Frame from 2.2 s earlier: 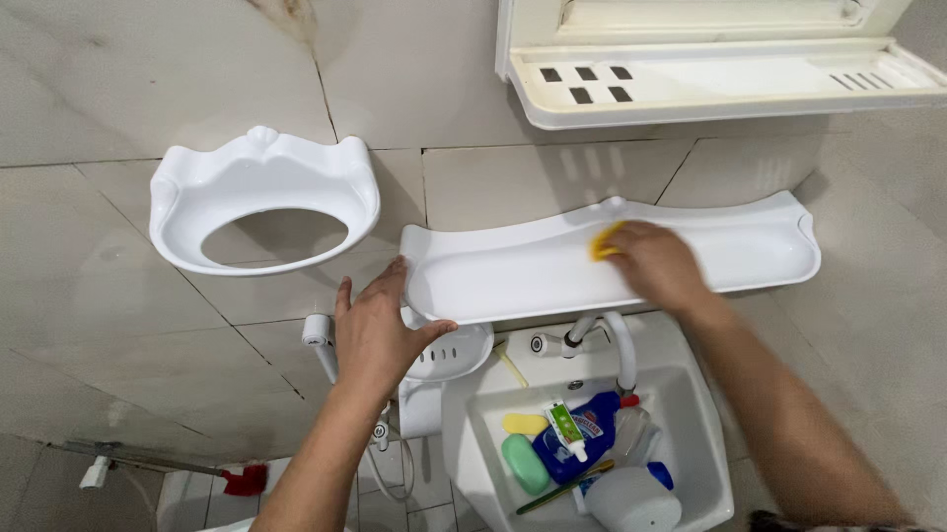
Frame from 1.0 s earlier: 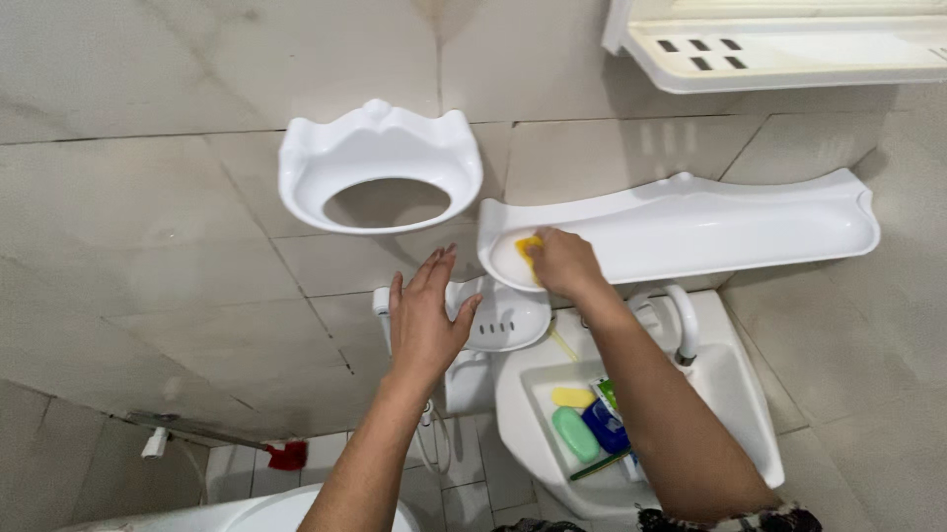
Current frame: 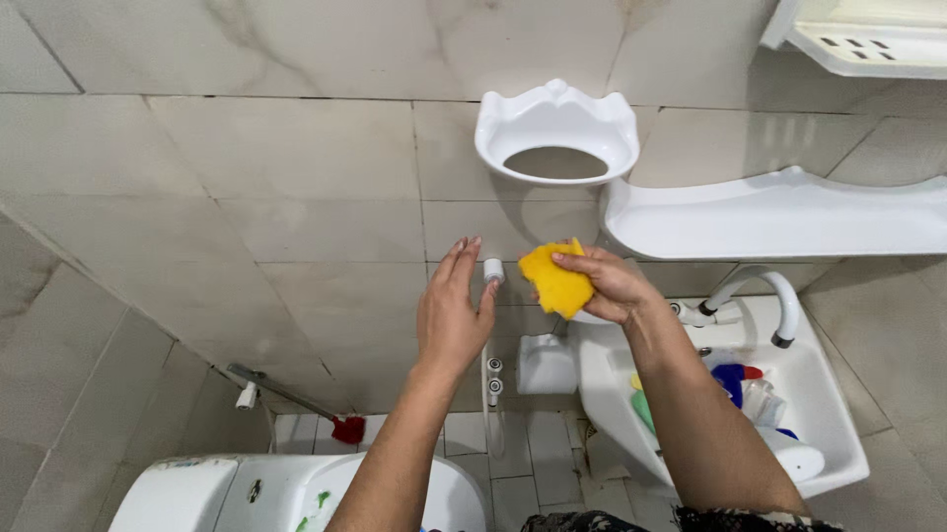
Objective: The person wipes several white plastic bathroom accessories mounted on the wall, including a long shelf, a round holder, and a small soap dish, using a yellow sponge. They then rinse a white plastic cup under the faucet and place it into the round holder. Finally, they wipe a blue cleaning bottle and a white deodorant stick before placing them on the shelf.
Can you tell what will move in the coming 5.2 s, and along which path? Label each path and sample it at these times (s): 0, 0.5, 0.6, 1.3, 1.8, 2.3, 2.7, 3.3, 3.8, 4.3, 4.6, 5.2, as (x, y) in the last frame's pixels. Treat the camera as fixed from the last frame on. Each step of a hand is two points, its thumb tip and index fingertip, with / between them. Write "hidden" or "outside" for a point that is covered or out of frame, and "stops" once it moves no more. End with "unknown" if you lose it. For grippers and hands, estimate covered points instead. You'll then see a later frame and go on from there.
yellow sponge: (556, 276) (514, 261) (511, 254) (485, 245) (502, 229) (580, 216) (635, 207) (706, 195) (668, 186) (670, 194) (813, 179) (848, 204)
left hand: (492, 284)/(474, 238) (458, 290)/(437, 244) (452, 290)/(432, 244) (441, 289)/(420, 244) (462, 290)/(442, 242) (468, 289)/(446, 242) (488, 283)/(474, 237) (555, 285)/(538, 236) (552, 274)/(535, 228) (641, 277)/(611, 214) (687, 286)/(659, 200) (702, 287)/(685, 211)
right hand: (555, 253)/(539, 248) (497, 245)/(479, 252) (494, 228)/(494, 253) (480, 244)/(471, 228) (494, 212)/(490, 231) (504, 183)/(532, 218) (517, 230)/(534, 265) (713, 210)/(714, 184) (666, 207)/(657, 193) (693, 223)/(658, 200) (822, 219)/(786, 183) (864, 244)/(842, 204)

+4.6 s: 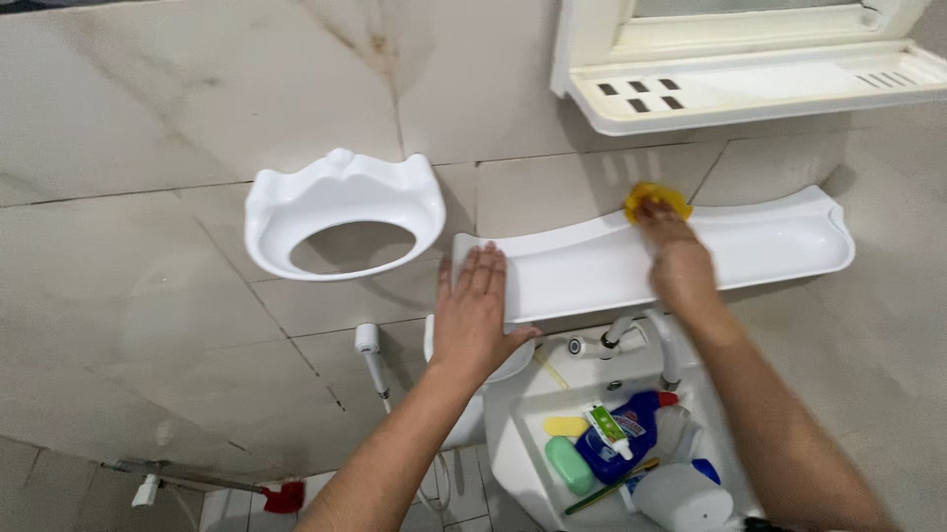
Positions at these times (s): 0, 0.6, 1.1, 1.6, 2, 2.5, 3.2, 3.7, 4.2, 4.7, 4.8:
yellow sponge: (656, 202) (711, 214) (799, 199) (909, 181) (810, 237) (667, 250) (596, 260) (782, 249) (591, 304) (812, 255) (814, 255)
left hand: (538, 339)/(494, 250) (564, 331)/(535, 252) (548, 335)/(536, 255) (555, 326)/(536, 249) (554, 324)/(536, 248) (546, 325)/(535, 251) (550, 321)/(539, 251) (559, 327)/(539, 249) (571, 322)/(541, 249) (556, 328)/(540, 252) (562, 326)/(541, 251)
right hand: (671, 243)/(632, 209) (731, 254)/(705, 215) (815, 232)/(805, 202) (933, 206)/(937, 185) (828, 263)/(808, 242) (669, 267)/(660, 252) (571, 275)/(590, 266) (796, 250)/(793, 243) (582, 299)/(597, 305) (831, 248)/(838, 260) (832, 254)/(837, 262)

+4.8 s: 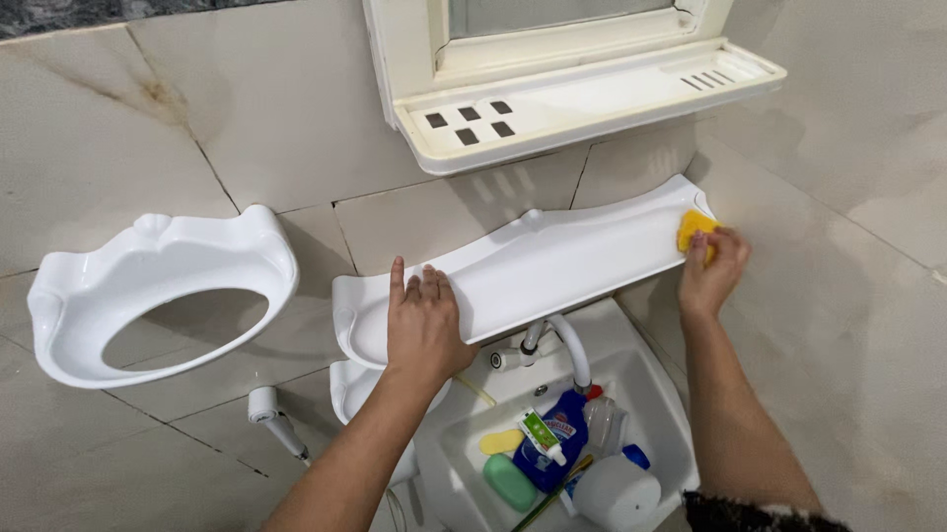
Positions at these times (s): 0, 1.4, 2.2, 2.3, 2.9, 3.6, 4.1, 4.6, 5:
yellow sponge: (695, 232) (652, 277) (706, 256) (711, 246) (681, 269) (650, 277) (583, 302) (407, 372) (547, 214)
left hand: (468, 345)/(434, 271) (473, 337)/(431, 269) (473, 340)/(435, 269) (470, 347)/(433, 274) (470, 341)/(433, 268) (454, 379)/(406, 282) (382, 409)/(340, 301) (351, 417)/(315, 319) (366, 402)/(312, 324)
right hand: (709, 229)/(715, 236) (656, 271)/(651, 279) (717, 262)/(706, 246) (724, 242)/(699, 221) (735, 251)/(684, 222) (642, 260)/(629, 256) (599, 289)/(585, 277) (400, 365)/(392, 347) (565, 230)/(564, 209)

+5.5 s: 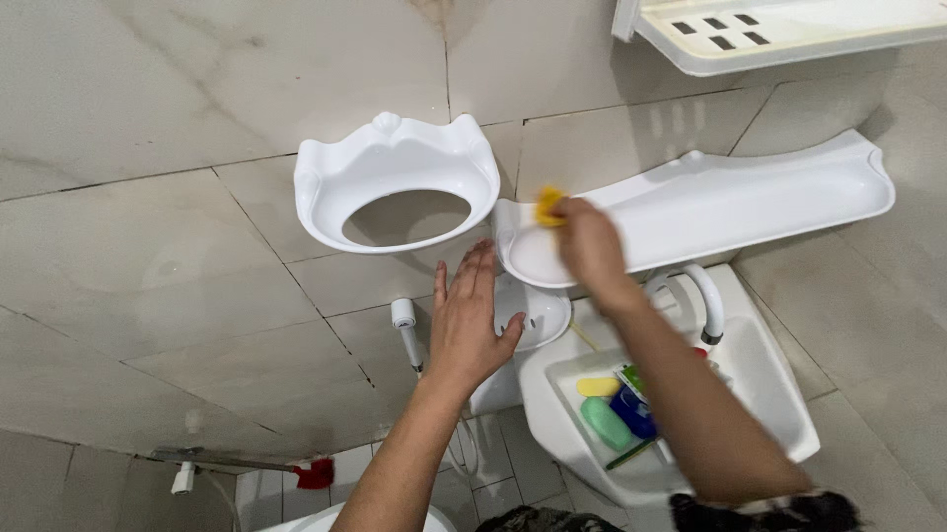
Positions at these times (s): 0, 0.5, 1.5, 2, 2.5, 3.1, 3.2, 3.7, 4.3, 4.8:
yellow sponge: (549, 207) (535, 221) (541, 216) (527, 271) (646, 214) (552, 256) (596, 243) (829, 189) (557, 252) (573, 272)
left hand: (517, 321)/(486, 246) (497, 324)/(475, 245) (463, 320)/(440, 247) (465, 312)/(456, 248) (548, 299)/(505, 246) (543, 293)/(501, 241) (544, 293)/(500, 244) (542, 294)/(502, 247) (545, 294)/(507, 246) (506, 303)/(493, 257)
right hand: (566, 226)/(555, 210) (535, 229)/(540, 208) (550, 224)/(545, 212) (527, 306)/(524, 303) (645, 221)/(650, 212) (579, 276)/(579, 272) (615, 254)/(613, 256) (839, 209)/(835, 182) (565, 260)/(566, 250) (583, 254)/(578, 269)

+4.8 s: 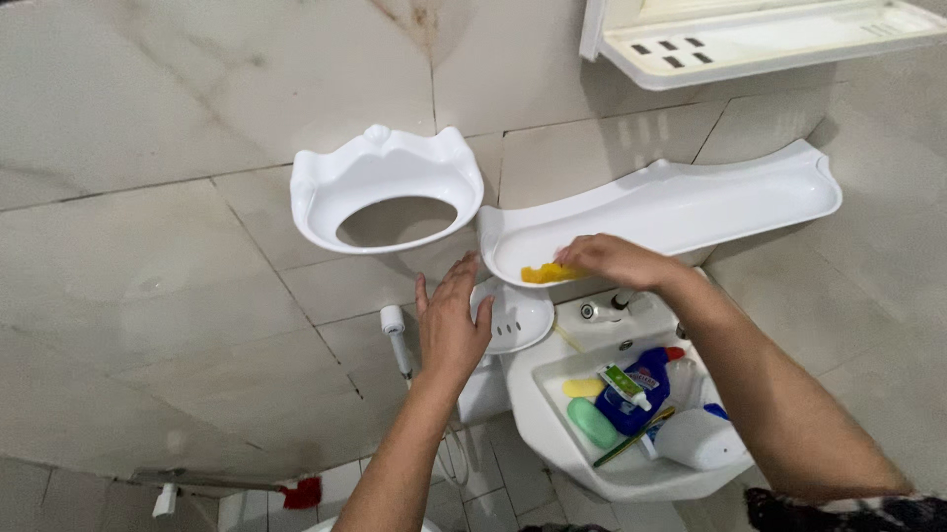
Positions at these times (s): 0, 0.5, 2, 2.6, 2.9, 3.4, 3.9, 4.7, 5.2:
yellow sponge: (549, 272) (496, 275) (517, 251) hidden hidden hidden hidden (341, 168) (312, 168)
left hand: (488, 303)/(473, 259) (489, 298)/(479, 257) (443, 325)/(417, 273) (374, 350)/(340, 301) (369, 344)/(339, 295) (404, 332)/(382, 281) (430, 317)/(410, 270) (402, 249)/(299, 210) (405, 252)/(298, 214)
right hand: (557, 254)/(554, 269) (505, 283)/(503, 267) (505, 228)/(504, 280) (362, 240)/(405, 278) (347, 254)/(392, 290) (411, 298)/(425, 327) (443, 278)/(464, 317) (363, 169)/(343, 151) (334, 177)/(316, 159)

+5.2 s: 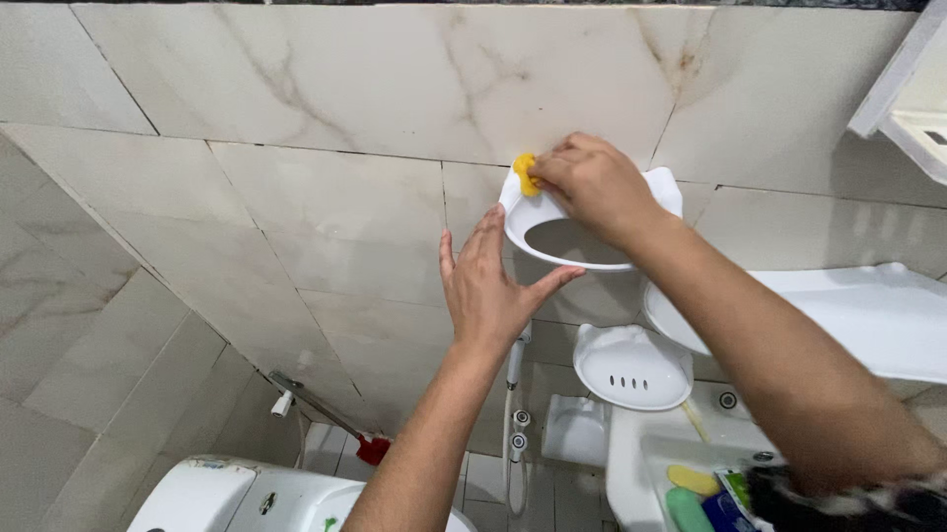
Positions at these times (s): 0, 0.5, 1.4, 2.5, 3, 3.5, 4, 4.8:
yellow sponge: (527, 174) (529, 159) hidden (628, 150) (626, 230) (629, 202) (632, 172) (565, 263)
left hand: (582, 279)/(499, 211) (583, 282)/(498, 212) (489, 266)/(444, 217) (513, 269)/(475, 221) (566, 268)/(501, 215) (561, 269)/(498, 219) (565, 269)/(499, 220) (543, 273)/(497, 224)
right hand: (542, 188)/(534, 167) (542, 173)/(538, 160) (531, 192)/(503, 193) (639, 201)/(619, 188) (642, 225)/(620, 223) (644, 234)/(640, 230) (651, 177)/(625, 159) (591, 289)/(568, 268)

